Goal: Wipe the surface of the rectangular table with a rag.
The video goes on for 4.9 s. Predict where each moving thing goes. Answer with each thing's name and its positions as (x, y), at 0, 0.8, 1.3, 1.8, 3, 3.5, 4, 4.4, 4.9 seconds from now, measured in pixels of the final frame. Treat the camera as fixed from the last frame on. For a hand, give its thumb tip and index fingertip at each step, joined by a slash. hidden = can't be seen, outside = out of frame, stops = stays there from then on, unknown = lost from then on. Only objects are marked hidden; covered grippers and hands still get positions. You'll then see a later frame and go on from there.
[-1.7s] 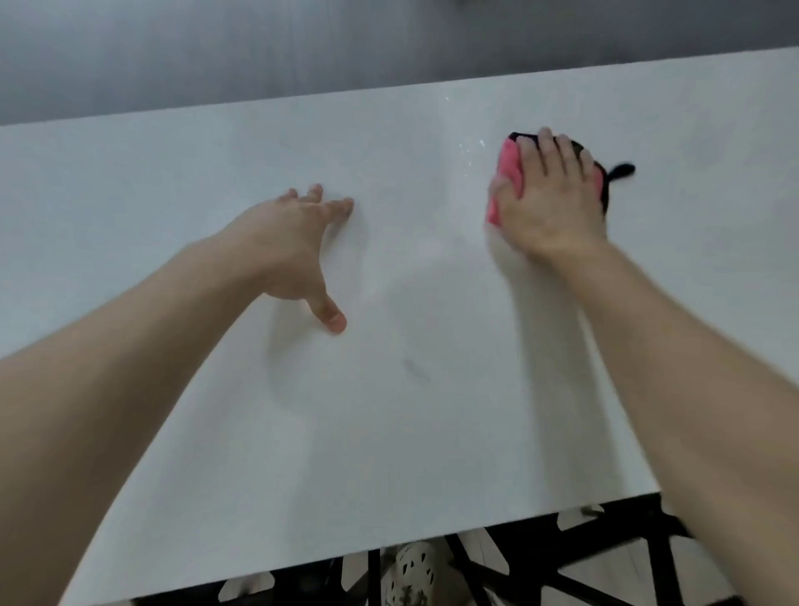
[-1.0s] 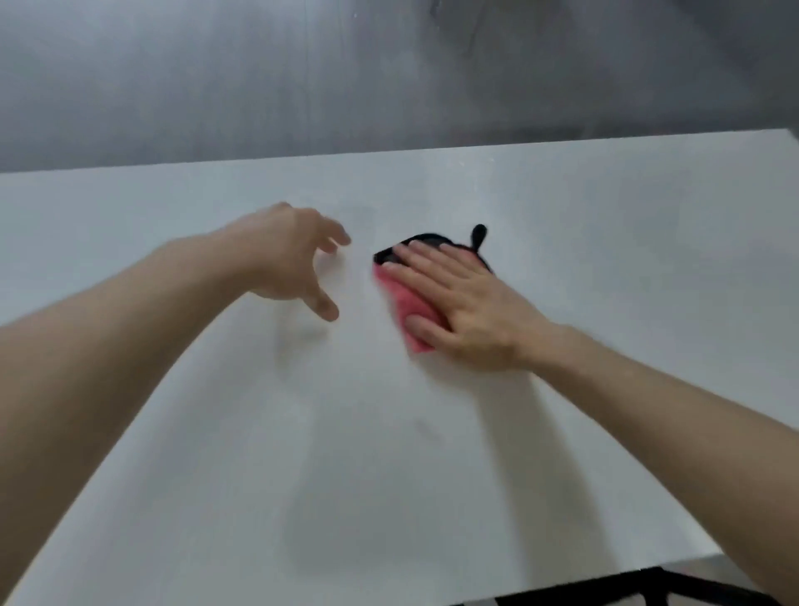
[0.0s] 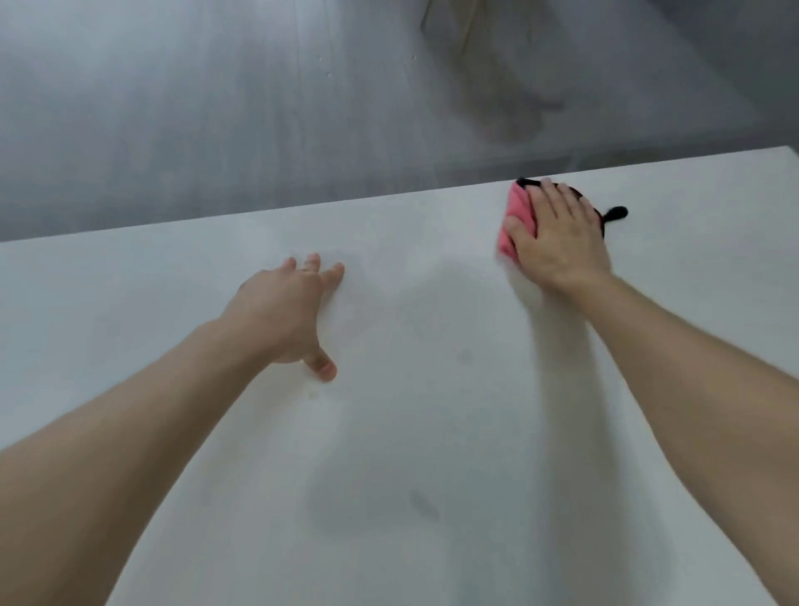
pink rag with black trim: (551, 224) (422, 231) (345, 287) (348, 327) (541, 538) (690, 532) (765, 560) outside (737, 533)
left hand: (343, 383)/(346, 253) (346, 377)/(348, 249) (287, 387)/(250, 348) (189, 445)/(205, 424) (430, 535)/(439, 523) (614, 522)/(612, 485) (659, 517)/(642, 483) (681, 520)/(665, 491) (627, 524)/(578, 346)
right hand: (511, 219)/(533, 188) (388, 236)/(390, 194) (314, 305)/(303, 258) (316, 358)/(309, 296) (490, 549)/(501, 455) (653, 539)/(650, 454) (739, 586)/(713, 487) (798, 498)/outside (690, 560)/(685, 458)

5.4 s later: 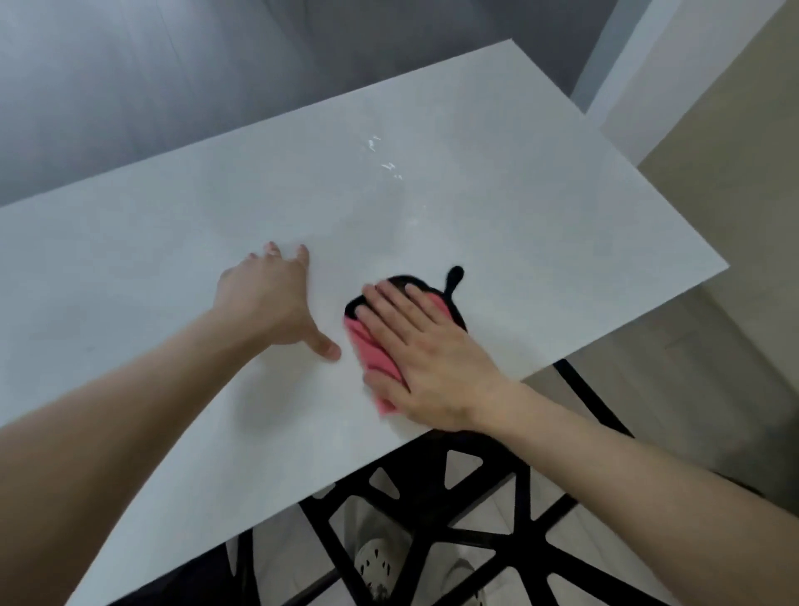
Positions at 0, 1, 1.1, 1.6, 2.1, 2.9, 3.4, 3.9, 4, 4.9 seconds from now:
pink rag with black trim: (402, 339) (364, 301) (374, 302) (332, 276) (328, 265) (333, 173) (314, 145) (300, 142) (286, 153) (254, 182)
left hand: (354, 366)/(303, 250) (311, 291)/(283, 186) (307, 293)/(281, 184) (314, 292)/(286, 185) (310, 287)/(281, 186) (303, 289)/(274, 180) (278, 251)/(243, 157) (280, 252)/(244, 156) (280, 251)/(243, 153) (198, 256)/(193, 246)
right hand: (366, 369)/(363, 302) (335, 339)/(316, 280) (364, 339)/(329, 283) (312, 310)/(289, 255) (305, 292)/(292, 234) (295, 185)/(306, 148) (279, 150)/(288, 115) (266, 144)/(271, 114) (257, 166)/(250, 133) (217, 189)/(226, 154)

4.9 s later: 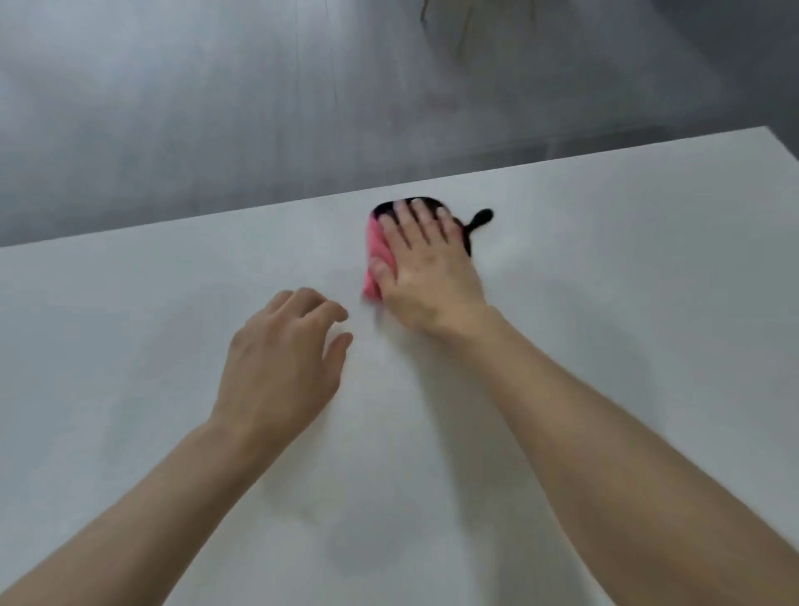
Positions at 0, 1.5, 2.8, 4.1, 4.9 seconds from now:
pink rag with black trim: (417, 249) (487, 516) outside (792, 290) (684, 207)
left hand: (347, 332)/(343, 316) (439, 437)/(429, 446) outside/(747, 399) (710, 427)/(621, 289) (730, 344)/(635, 221)
right hand: (381, 254)/(393, 209) (424, 523)/(451, 446) outside (752, 302)/(735, 245) (668, 217)/(642, 176)

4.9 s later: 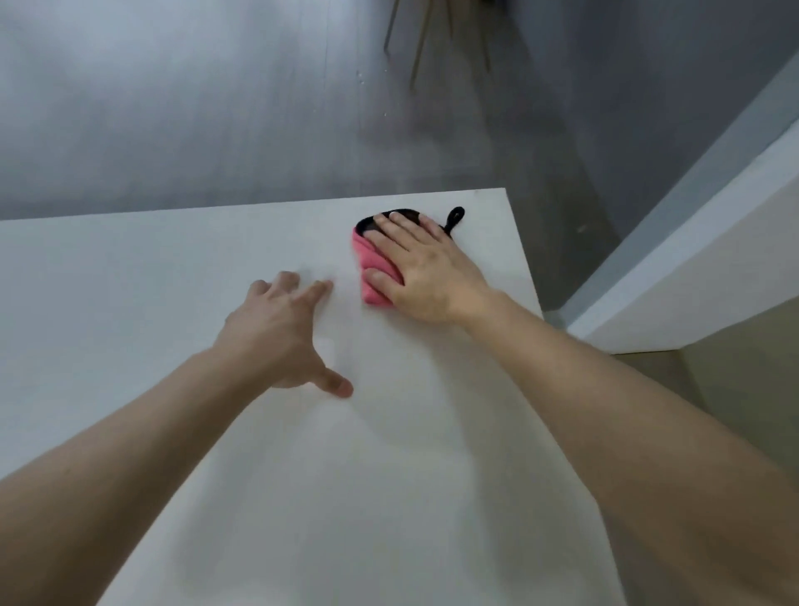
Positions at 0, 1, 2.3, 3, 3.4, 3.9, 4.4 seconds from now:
pink rag with black trim: (402, 257) (417, 284) (292, 521) outside (466, 563) outside outside
left hand: (365, 396)/(332, 267) (366, 390)/(333, 262) (36, 588)/(57, 577) outside outside outside outside
right hand: (371, 267)/(372, 224) (385, 300)/(381, 256) (224, 553)/(248, 461) outside/(164, 560) (404, 558)/(451, 484) outside outside

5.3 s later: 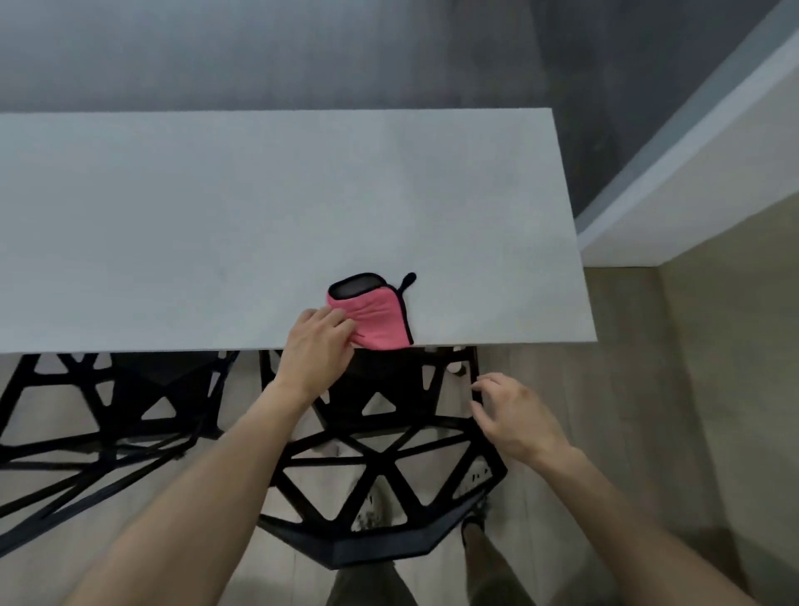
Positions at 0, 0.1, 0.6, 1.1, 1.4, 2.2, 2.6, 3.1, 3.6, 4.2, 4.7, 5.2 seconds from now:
pink rag with black trim: (371, 312) (379, 311) (528, 325) (554, 301) (583, 303) (707, 264) (734, 233) (677, 162) (580, 180) (551, 150) (555, 166) (556, 161)
left hand: (340, 343)/(347, 336) (348, 333)/(354, 325) (493, 287)/(512, 295) (527, 317)/(527, 294) (582, 263)/(554, 270) (629, 271)/(655, 253) (692, 239)/(667, 230) (652, 187)/(618, 180) (539, 179)/(531, 164) (528, 162)/(523, 142) stops
right hand: (472, 399)/(471, 383) (488, 404)/(485, 390) (590, 335)/(593, 292) (623, 272)/(609, 269) (632, 286)/(617, 298) (780, 255)/(766, 238) (783, 218)/(771, 188) (692, 148)/(692, 137) (581, 165)/(582, 170) (554, 155)/(562, 137) (551, 175)/(564, 151) (554, 163)/(563, 143)

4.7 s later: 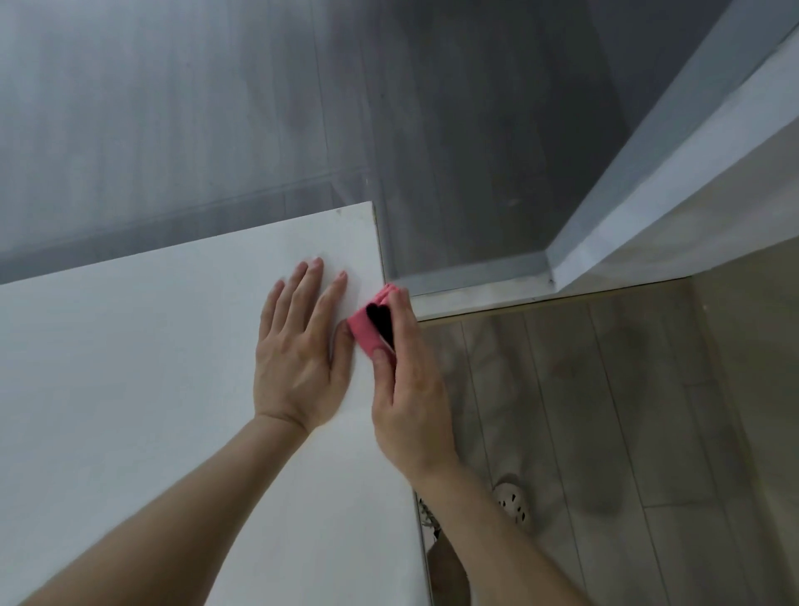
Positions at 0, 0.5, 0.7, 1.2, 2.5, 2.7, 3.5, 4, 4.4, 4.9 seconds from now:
pink rag with black trim: (378, 325) (379, 314) (367, 221) (368, 247) (364, 231) (376, 304) (400, 465) (417, 602) (397, 447) (380, 341)
left hand: (340, 313)/(334, 267) (340, 312)/(334, 267) (339, 313)/(333, 267) (340, 312)/(333, 266) (339, 310)/(333, 265) (339, 309)/(333, 265) (337, 398)/(337, 380) (361, 517)/(358, 467) (356, 514)/(354, 466) (355, 514)/(355, 466)
right hand: (372, 344)/(394, 290) (371, 324)/(394, 271) (362, 234)/(387, 192) (353, 258)/(381, 207) (353, 243)/(371, 191) (367, 322)/(388, 266) (390, 477)/(409, 412) outside/(426, 549) (396, 461)/(408, 404) (383, 354)/(394, 303)

